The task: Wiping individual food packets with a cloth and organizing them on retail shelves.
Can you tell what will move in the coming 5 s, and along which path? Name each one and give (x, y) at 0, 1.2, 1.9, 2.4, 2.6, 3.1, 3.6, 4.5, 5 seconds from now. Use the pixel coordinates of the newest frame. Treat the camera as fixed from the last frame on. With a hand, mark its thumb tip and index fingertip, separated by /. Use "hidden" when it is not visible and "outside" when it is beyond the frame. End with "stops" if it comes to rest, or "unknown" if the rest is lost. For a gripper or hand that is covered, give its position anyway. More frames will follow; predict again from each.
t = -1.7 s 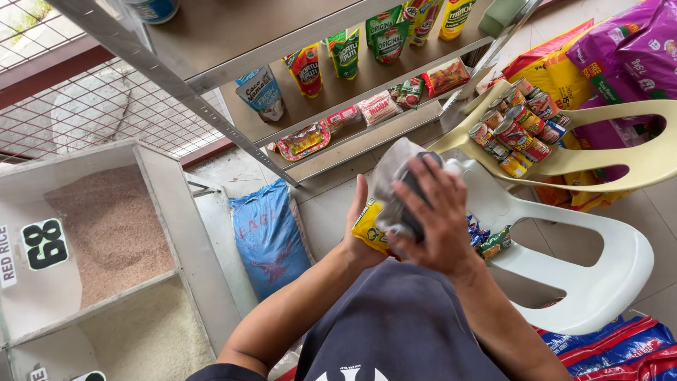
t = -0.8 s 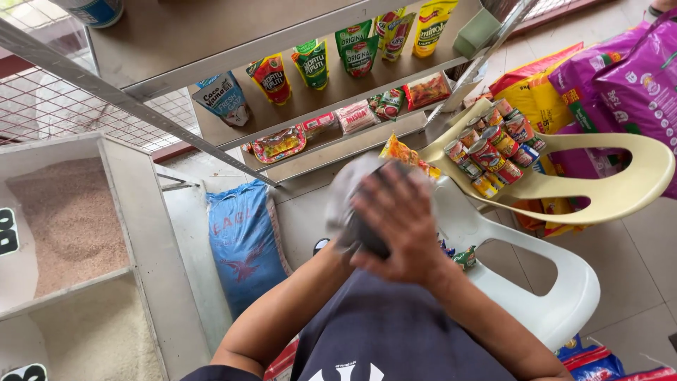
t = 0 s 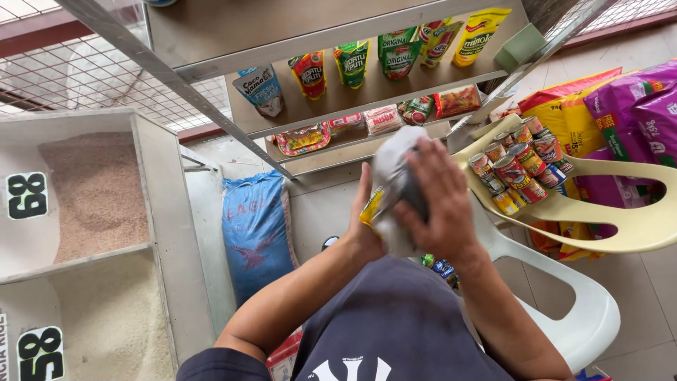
yellow instant noodle packet: (373, 207) (346, 168) (295, 221) (297, 219) (337, 164) (352, 209) (367, 209) (392, 193) (382, 192)
round grey wiping cloth: (400, 188) (285, 222) (307, 194) (297, 202) (297, 216) (382, 199) (401, 197) (433, 178) (423, 174)
left hand: (362, 168)/(416, 172) (309, 195)/(345, 186) (280, 172)/(334, 175) (304, 178)/(342, 173) (294, 163)/(339, 177) (342, 161)/(395, 174) (363, 155)/(422, 166) (358, 148)/(423, 154) (356, 143)/(420, 147)
right hand: (395, 204)/(412, 153) (266, 258)/(273, 210) (306, 203)/(309, 168) (297, 219)/(292, 184) (298, 245)/(285, 216) (379, 215)/(384, 185) (389, 219)/(398, 181) (436, 176)/(436, 149) (410, 185)/(428, 139)

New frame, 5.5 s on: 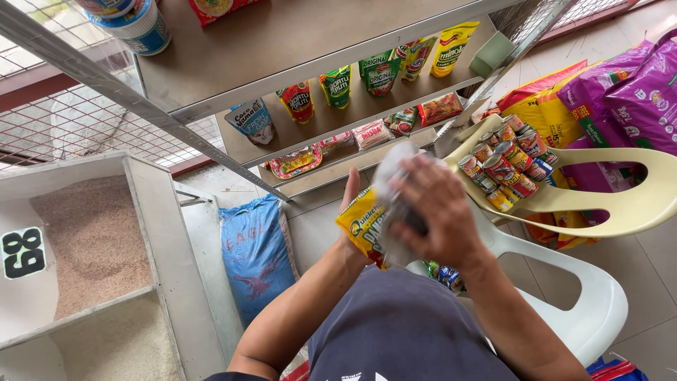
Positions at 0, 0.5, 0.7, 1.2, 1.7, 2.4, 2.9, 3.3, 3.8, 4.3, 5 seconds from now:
yellow instant noodle packet: (366, 222) (343, 234) (368, 182) (355, 186) (380, 183) (397, 204) (428, 190) (449, 196) (448, 203) (404, 200) (370, 165)
round grey wiping cloth: (400, 201) (375, 218) (332, 242) (315, 245) (348, 242) (442, 201) (482, 192) (509, 185) (504, 196) (454, 202) (365, 224)
left hand: (349, 169)/(409, 165) (326, 187)/(383, 183) (312, 186)/(366, 186) (296, 194)/(354, 195) (319, 184)/(371, 190) (382, 163)/(443, 173) (418, 152)/(480, 154) (433, 155)/(495, 159) (441, 157)/(498, 163) (392, 165)/(449, 160) (304, 183)/(364, 175)
right hand: (389, 226)/(395, 178) (360, 238)/(370, 192) (300, 291)/(304, 232) (284, 282)/(281, 237) (314, 283)/(321, 233) (430, 200)/(448, 159) (467, 197)/(486, 150) (498, 178)/(504, 140) (490, 184)/(495, 147) (440, 199)/(447, 162) (343, 279)/(339, 227)

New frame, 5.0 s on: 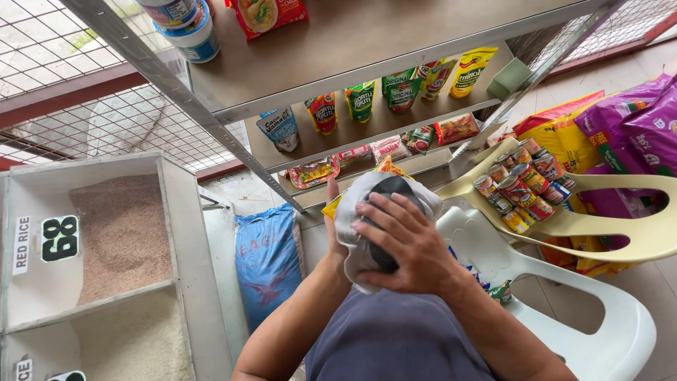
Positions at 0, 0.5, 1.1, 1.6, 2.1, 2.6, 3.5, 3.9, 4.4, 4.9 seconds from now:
yellow instant noodle packet: (387, 169) (350, 180) (294, 240) (302, 225) (326, 217) (371, 207) (428, 197) (406, 190) (398, 191) (380, 206)
round grey wiping cloth: (381, 222) (333, 239) (317, 232) (324, 222) (349, 220) (402, 209) (472, 196) (442, 199) (435, 197) (409, 218)
left hand: (324, 184)/(381, 179) (290, 194)/(345, 188) (277, 205)/(330, 197) (286, 195)/(337, 188) (313, 192)/(363, 183) (359, 178)/(411, 173) (403, 155)/(465, 169) (390, 153)/(450, 164) (390, 157)/(446, 165) (381, 176)/(426, 178)
right hand: (358, 274)/(357, 223) (316, 275)/(314, 232) (308, 238)/(313, 200) (316, 221)/(321, 182) (345, 217)/(349, 180) (398, 211)/(404, 171) (470, 184)/(481, 157) (429, 211)/(444, 174) (421, 204)/(433, 166) (392, 235)/(402, 190)

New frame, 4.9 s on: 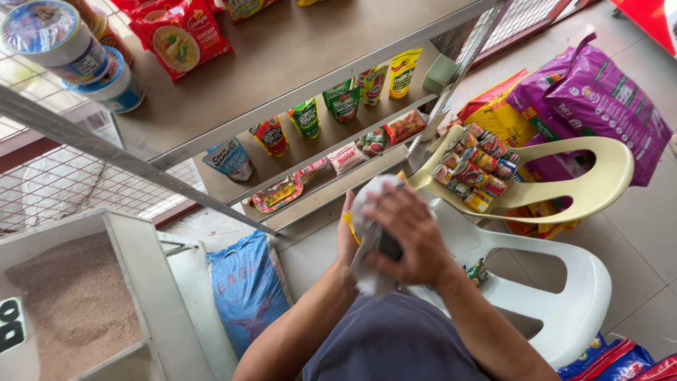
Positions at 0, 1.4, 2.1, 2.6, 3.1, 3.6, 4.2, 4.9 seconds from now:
yellow instant noodle packet: (351, 222) (355, 252) (389, 226) (426, 210) (393, 204) (378, 223) (373, 169) (339, 239)
round grey wiping cloth: (379, 233) (386, 292) (446, 247) (460, 202) (423, 203) (414, 201) (374, 230) (365, 222)
left hand: (346, 192)/(389, 186) (367, 279)/(330, 211) (383, 238)/(380, 217) (392, 208)/(426, 203) (370, 186)/(412, 177) (358, 191)/(399, 180) (331, 192)/(370, 178) (313, 206)/(364, 199)
right hand: (366, 253)/(367, 207) (416, 258)/(368, 245) (454, 225)/(430, 208) (459, 194)/(454, 181) (422, 213)/(419, 183) (407, 210)/(395, 179) (369, 270)/(355, 238) (362, 225)/(369, 182)

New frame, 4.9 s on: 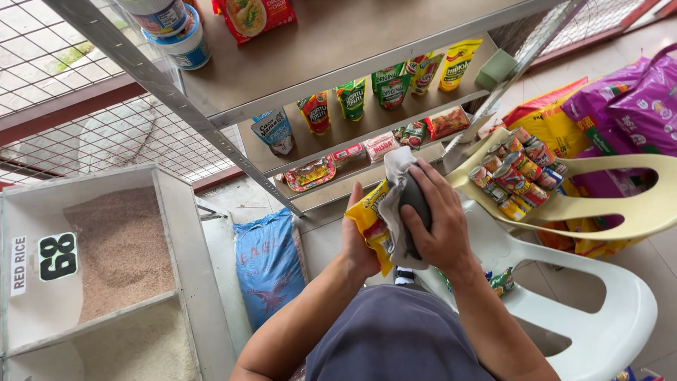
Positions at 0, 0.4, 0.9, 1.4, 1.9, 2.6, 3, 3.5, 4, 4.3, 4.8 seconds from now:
yellow instant noodle packet: (373, 222) (354, 228) (350, 234) (381, 231) (421, 219) (484, 163) (460, 204) (453, 209) (450, 210) (460, 205) (450, 206)
round grey wiping cloth: (406, 206) (383, 237) (378, 241) (414, 231) (459, 221) (475, 216) (500, 204) (497, 208) (497, 216) (497, 216) (488, 221)
left hand: (352, 186)/(404, 187) (339, 196)/(393, 200) (325, 202)/(381, 203) (357, 199)/(411, 205) (400, 187)/(449, 196) (431, 176)/(480, 173) (448, 182)/(488, 185) (438, 189)/(479, 186) (440, 186)/(484, 183) (431, 184)/(484, 179) (425, 187)/(473, 182)
right hand: (404, 208)/(416, 168) (377, 252)/(389, 210) (376, 246)/(393, 205) (418, 225)/(429, 191) (467, 209)/(473, 177) (459, 237)/(478, 184) (504, 192)/(511, 154) (495, 204)/(500, 161) (500, 208)/(502, 165) (495, 218)/(498, 181) (484, 222)/(485, 185)

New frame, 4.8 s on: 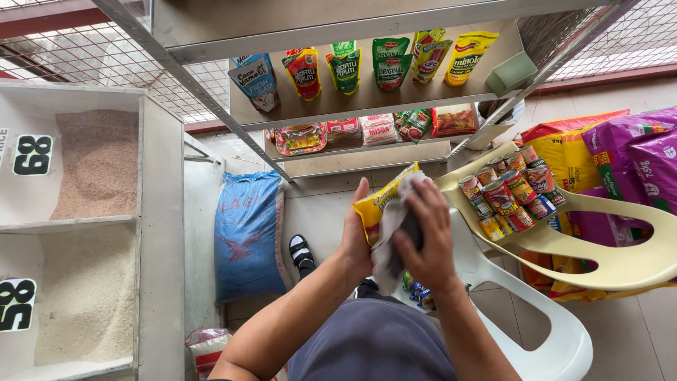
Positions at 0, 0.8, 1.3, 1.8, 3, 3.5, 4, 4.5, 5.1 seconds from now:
yellow instant noodle packet: (379, 207) (427, 179) (433, 187) (429, 181) (390, 202) (426, 181) (384, 198) (407, 227) (396, 231)
round grey wiping cloth: (400, 231) (383, 242) (383, 249) (386, 249) (399, 245) (395, 243) (397, 244) (441, 224) (426, 227)
left hand: (359, 181)/(411, 189) (376, 179)/(421, 184) (383, 181)/(420, 194) (379, 181)/(425, 193) (369, 177)/(417, 187) (378, 184)/(420, 185) (379, 180)/(426, 192) (397, 190)/(437, 214) (390, 193)/(429, 211)
right hand: (395, 231)/(409, 194) (365, 257)/(382, 206) (372, 263)/(386, 211) (373, 265)/(386, 213) (399, 242)/(408, 205) (371, 258)/(396, 199) (380, 251)/(385, 211) (461, 200)/(459, 174) (430, 202)/(441, 175)

